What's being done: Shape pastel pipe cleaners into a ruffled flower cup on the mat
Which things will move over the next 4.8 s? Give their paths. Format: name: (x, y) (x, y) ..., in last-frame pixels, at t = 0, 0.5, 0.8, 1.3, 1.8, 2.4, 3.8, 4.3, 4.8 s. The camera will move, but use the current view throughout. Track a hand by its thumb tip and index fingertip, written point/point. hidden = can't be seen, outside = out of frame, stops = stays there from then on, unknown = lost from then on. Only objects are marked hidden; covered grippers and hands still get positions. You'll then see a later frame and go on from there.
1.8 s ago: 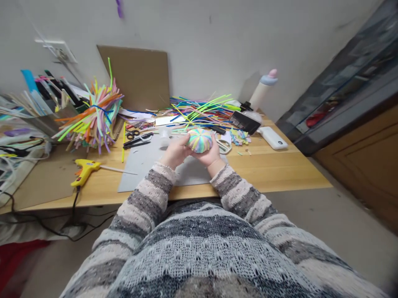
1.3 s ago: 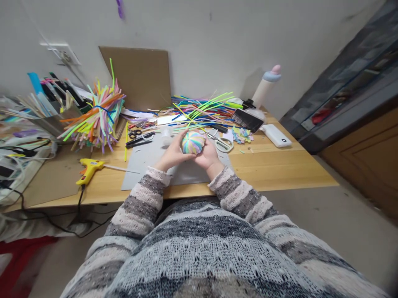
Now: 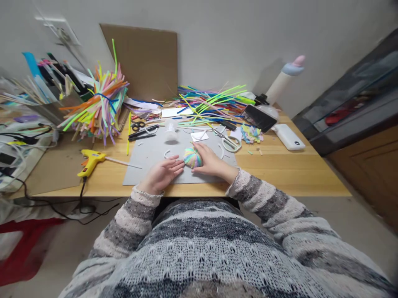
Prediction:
pastel pipe cleaner flower cup: (193, 158) (196, 148) (199, 150) (196, 156) stops
left hand: (176, 161)/(179, 156) (177, 152)/(179, 141) (190, 161)/(195, 158) (188, 164)/(193, 165) stops
right hand: (191, 173)/(191, 142) (201, 148)/(193, 137) (205, 144)/(194, 147) (198, 169)/(197, 165) (199, 168)/(195, 162) (197, 169)/(193, 161) (199, 169)/(194, 159) (206, 149)/(205, 141) (220, 140)/(223, 137)

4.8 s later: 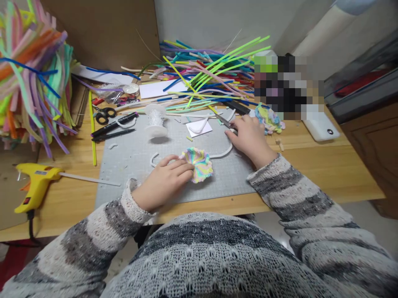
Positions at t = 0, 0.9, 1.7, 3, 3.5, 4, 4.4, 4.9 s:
scissors with pale green handles: (231, 126) (193, 141) (187, 140) (244, 132) stops
left hand: (187, 178)/(194, 177) (193, 187)/(187, 152) (193, 188)/(186, 153) (191, 185)/(192, 173) (181, 174)/(187, 178) (190, 177)/(193, 178) (193, 175)/(191, 175) (187, 174)/(196, 174)
right hand: (227, 132)/(230, 127) (183, 134)/(184, 139) (178, 141)/(178, 140) (231, 116)/(225, 119) (198, 180)/(194, 179) (203, 178)/(197, 176) (202, 177)/(198, 174) (206, 174)/(203, 176)

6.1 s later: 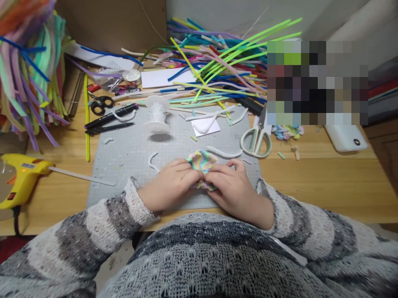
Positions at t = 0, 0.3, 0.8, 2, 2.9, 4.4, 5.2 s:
left hand: (199, 183)/(200, 182) (201, 180)/(202, 176) (200, 185)/(208, 186) (198, 190)/(200, 190) (196, 180)/(202, 178) (198, 187)/(202, 186) (198, 182)/(203, 183)
right hand: (207, 185)/(205, 184) (208, 182)/(208, 183) (211, 184)/(208, 185) (211, 186)/(205, 189) (210, 181)/(209, 182) (213, 186)/(213, 188) (215, 183)/(214, 188)

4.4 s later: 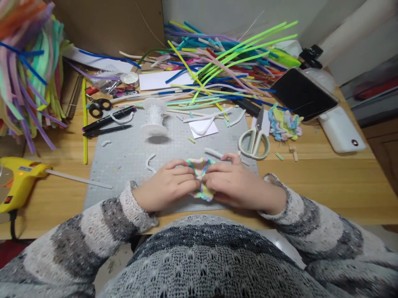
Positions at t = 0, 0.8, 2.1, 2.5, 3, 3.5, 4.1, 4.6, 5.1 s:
left hand: (195, 188)/(199, 187) (195, 184)/(200, 184) (194, 188)/(198, 189) (194, 187)/(199, 188) (195, 189)/(197, 190) (194, 188)/(197, 189) (189, 183)/(198, 186) (194, 190)/(201, 193) (194, 186)/(202, 185)

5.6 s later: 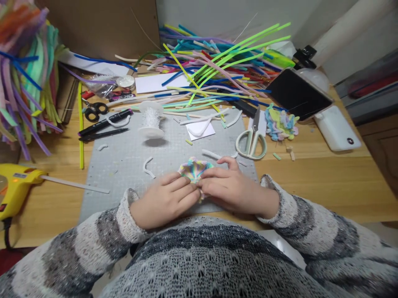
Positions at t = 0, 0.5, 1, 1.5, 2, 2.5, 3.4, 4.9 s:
left hand: (194, 198)/(199, 194) (192, 196)/(197, 192) (194, 189)/(196, 189) (190, 188)/(196, 188) stops
right hand: (207, 191)/(205, 195) (208, 189)/(206, 193) (206, 186)/(203, 191) (205, 189)/(204, 193) (208, 188)/(206, 190) (211, 182)/(209, 188) (205, 187)/(200, 190) (212, 183)/(204, 186)

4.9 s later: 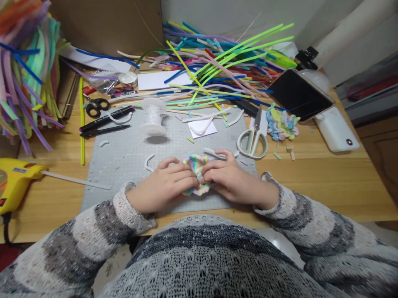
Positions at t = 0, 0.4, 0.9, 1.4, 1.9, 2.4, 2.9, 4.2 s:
right hand: (213, 180)/(205, 183) (207, 187)/(203, 188) (206, 183)/(203, 185) (204, 192)/(201, 190) (205, 185)/(201, 189) (202, 199)/(201, 191) (203, 190)/(201, 188) (208, 191)/(205, 190)

